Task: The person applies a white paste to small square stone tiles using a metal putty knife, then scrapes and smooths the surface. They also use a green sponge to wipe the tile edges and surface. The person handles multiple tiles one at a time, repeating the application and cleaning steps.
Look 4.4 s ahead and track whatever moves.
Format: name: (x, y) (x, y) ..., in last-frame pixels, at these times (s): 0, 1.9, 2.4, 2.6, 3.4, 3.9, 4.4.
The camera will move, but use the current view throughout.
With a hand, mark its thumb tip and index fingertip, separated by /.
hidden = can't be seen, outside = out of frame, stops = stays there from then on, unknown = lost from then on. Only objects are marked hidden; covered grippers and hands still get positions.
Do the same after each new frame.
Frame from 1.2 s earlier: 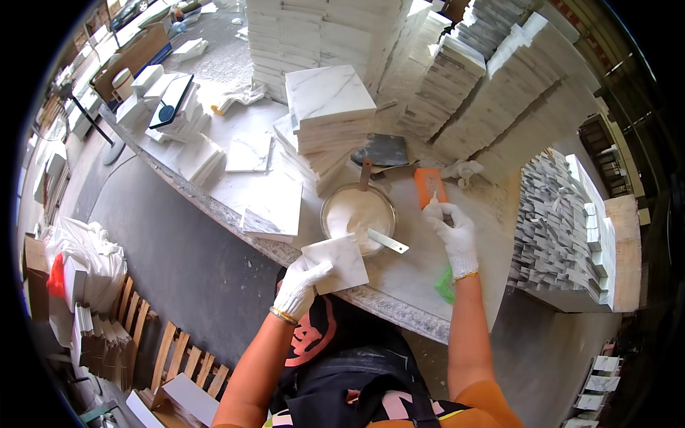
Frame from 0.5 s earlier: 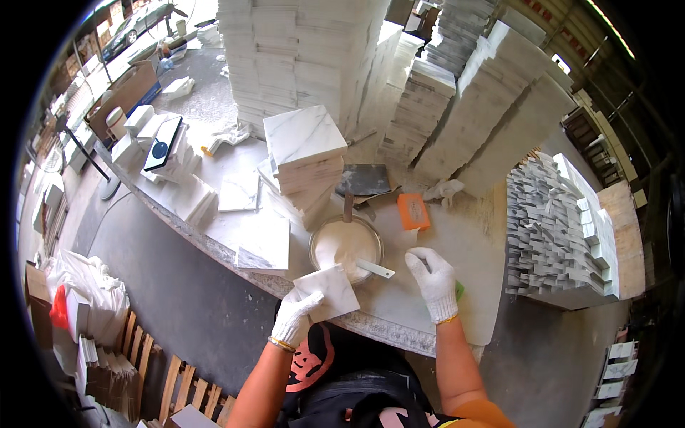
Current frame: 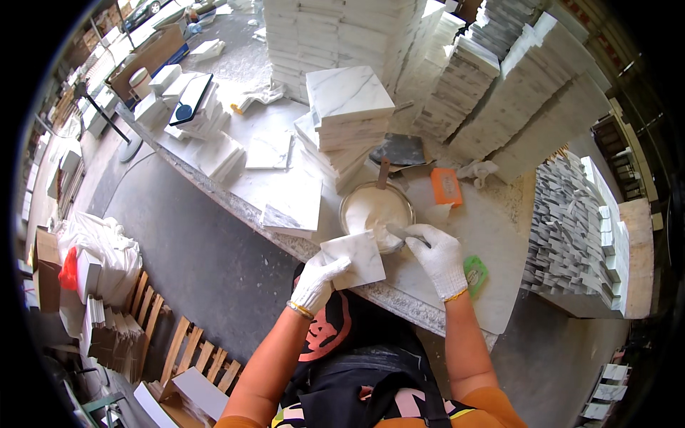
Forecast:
small translucent squeeze bottle: (438, 214) (438, 214) (438, 214) (438, 214) (437, 220) (413, 240) (410, 238)
right hand: (410, 237)/(410, 231) (408, 239)/(404, 231) (411, 235)/(410, 228) (417, 230)/(421, 229) (424, 233)/(434, 213) (404, 251)/(408, 234) (401, 250)/(406, 233)

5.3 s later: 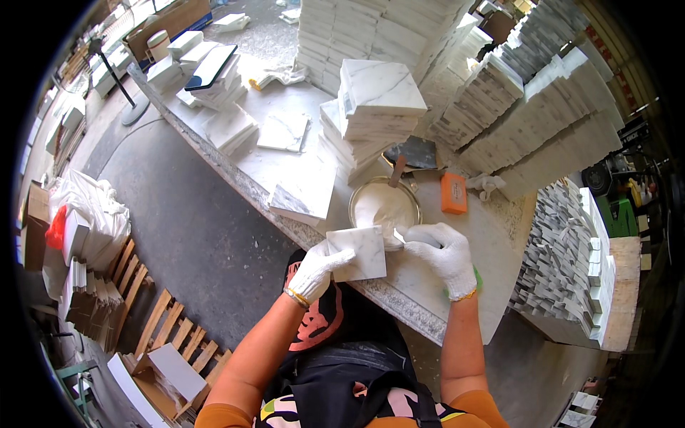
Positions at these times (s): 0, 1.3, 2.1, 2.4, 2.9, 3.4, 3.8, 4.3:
small square white marble tile: (358, 254) (351, 253) (355, 253) (355, 254) (352, 252) (356, 215) (397, 275) (432, 296)
flat metal putty blade: (393, 243) (393, 237) (404, 230) (395, 230) (403, 229) (404, 266) (430, 250) (453, 305)
small translucent squeeze bottle: (418, 238) (446, 218) stops
left hand: (351, 253)/(353, 238) (344, 252)/(348, 235) (350, 252)/(353, 238) (350, 253)/(353, 238) (344, 248)/(351, 237) (357, 216)/(349, 199) (400, 270)/(399, 258) (442, 293)/(432, 282)
right hand: (410, 246)/(414, 232) (407, 238)/(412, 231) (415, 234)/(412, 227) (412, 238)/(410, 228) (421, 243)/(426, 228) (432, 289)/(434, 286) (456, 277)/(457, 275) (470, 329)/(473, 329)

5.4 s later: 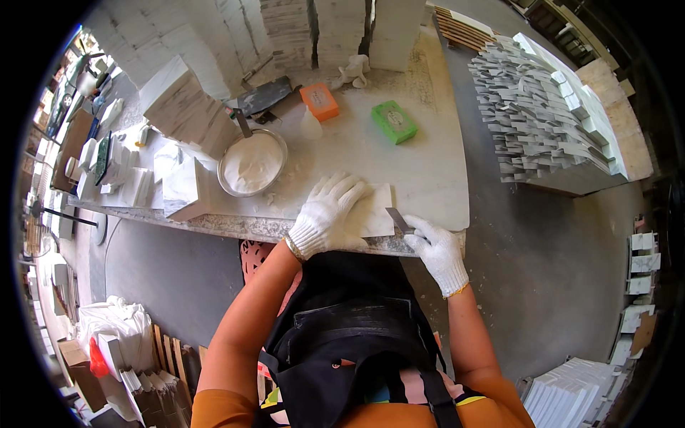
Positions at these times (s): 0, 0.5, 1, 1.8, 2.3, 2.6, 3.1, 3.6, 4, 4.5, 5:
flat metal putty blade: (399, 221) (395, 224) (396, 226) (392, 222) (380, 226) (410, 221) (419, 219) (396, 214) stops
left hand: (363, 244)/(366, 184) (364, 243)/(367, 185) (362, 241)/(368, 188) (366, 240)/(368, 186) (368, 241)/(369, 186) (359, 245)/(363, 200) (358, 249)/(365, 196) (369, 232)/(364, 187) stops
right hand: (408, 239)/(410, 221) (405, 237)/(402, 215) (404, 241)/(399, 218) (403, 235)/(400, 216) (388, 240)/(380, 216) (416, 238)/(416, 217) (423, 234)/(427, 216) (404, 229)/(404, 211) (400, 235)/(402, 216) (400, 234)/(398, 215) (398, 229)/(398, 212)

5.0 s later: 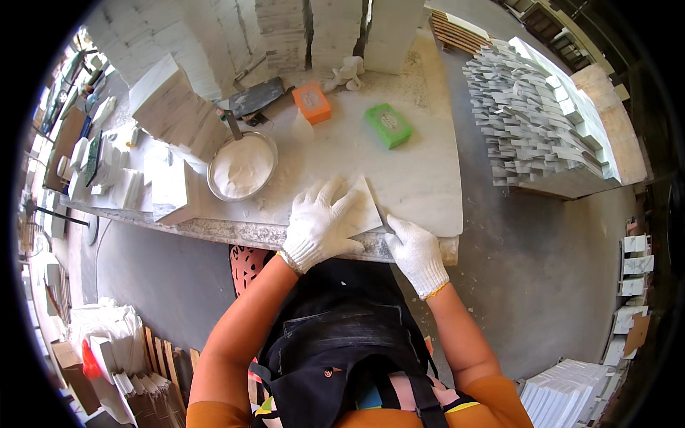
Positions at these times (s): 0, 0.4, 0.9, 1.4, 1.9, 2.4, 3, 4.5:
flat metal putty blade: (385, 219) (412, 219) (379, 191) (348, 204) (335, 203) (353, 209) (337, 209) (400, 210)
left hand: (356, 242)/(358, 194) (343, 210)/(347, 188) (331, 212)/(329, 187) (326, 217)/(333, 200) (328, 215)/(332, 202) (327, 214)/(334, 202) (335, 210)/(332, 196) (356, 207)/(356, 174)
right hand: (391, 234)/(391, 217) (416, 234)/(421, 235) (399, 203)/(390, 184) (371, 200)/(354, 189) (356, 194)/(336, 187) (379, 207)/(361, 194) (358, 223)/(349, 198) (414, 223)/(411, 208)

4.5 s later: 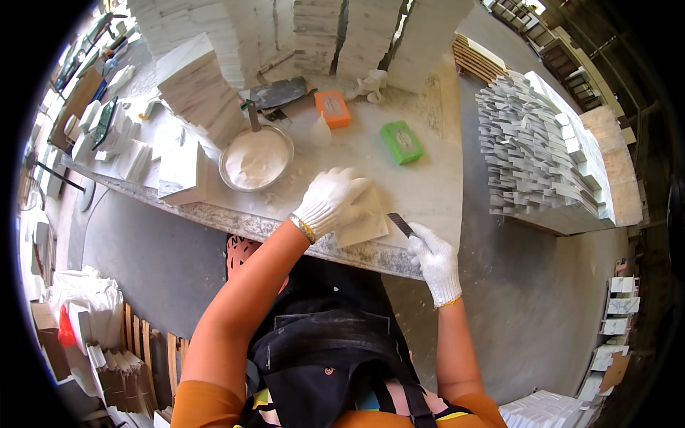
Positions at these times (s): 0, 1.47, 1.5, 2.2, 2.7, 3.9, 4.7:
small square white marble tile: (359, 217) (359, 213) (359, 211) (359, 207) (361, 208) (365, 210) (364, 201)
flat metal putty blade: (401, 225) (415, 219) (416, 218) (421, 214) (361, 209) (399, 202) (404, 204)
left hand: (360, 216)/(364, 184) (352, 240)/(360, 202) (353, 239)/(361, 202) (343, 207)/(351, 192) (354, 218)/(351, 205) (359, 220)/(353, 209) (355, 210)/(353, 199)
right hand: (413, 238)/(412, 224) (411, 239)/(411, 220) (414, 239)/(414, 218) (426, 221)/(420, 219) (383, 213)/(371, 197) (419, 219)/(414, 200) (416, 224)/(416, 200)

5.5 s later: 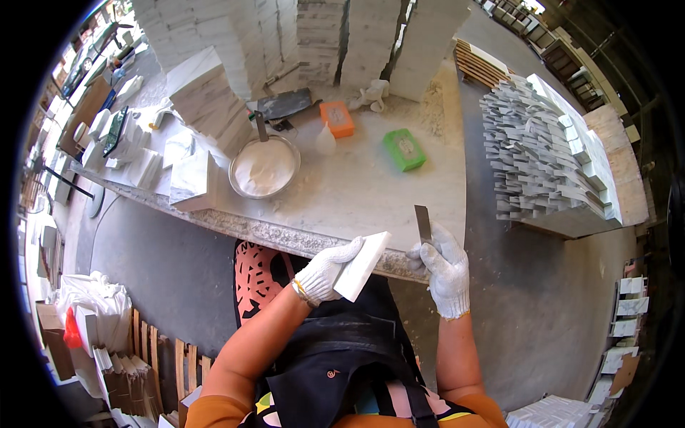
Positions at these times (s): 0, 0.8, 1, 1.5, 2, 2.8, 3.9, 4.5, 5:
small square white marble tile: (362, 265) (347, 263) (342, 264) (299, 269) (282, 278) (418, 228) (441, 232) (446, 233) (447, 233)
flat metal putty blade: (424, 224) (421, 227) (413, 225) (295, 182) (275, 181) stops
green sponge block: (404, 150) (404, 150) (404, 150) (404, 150) (404, 150) (473, 234) (468, 255) (475, 244) (470, 226)
left hand: (355, 233)/(377, 251) (335, 244)/(341, 236) (327, 245)/(335, 237) (286, 260)/(295, 249) (269, 277)/(280, 261) (417, 218)/(418, 211) (439, 254)/(449, 218) stops
right hand: (423, 246)/(423, 222) (425, 244)/(423, 230) (420, 240)/(418, 226) (315, 193)/(310, 173) (348, 162)/(363, 147) (473, 241)/(484, 227) (473, 261)/(476, 245) (480, 247)/(482, 231) (472, 230)/(475, 214)

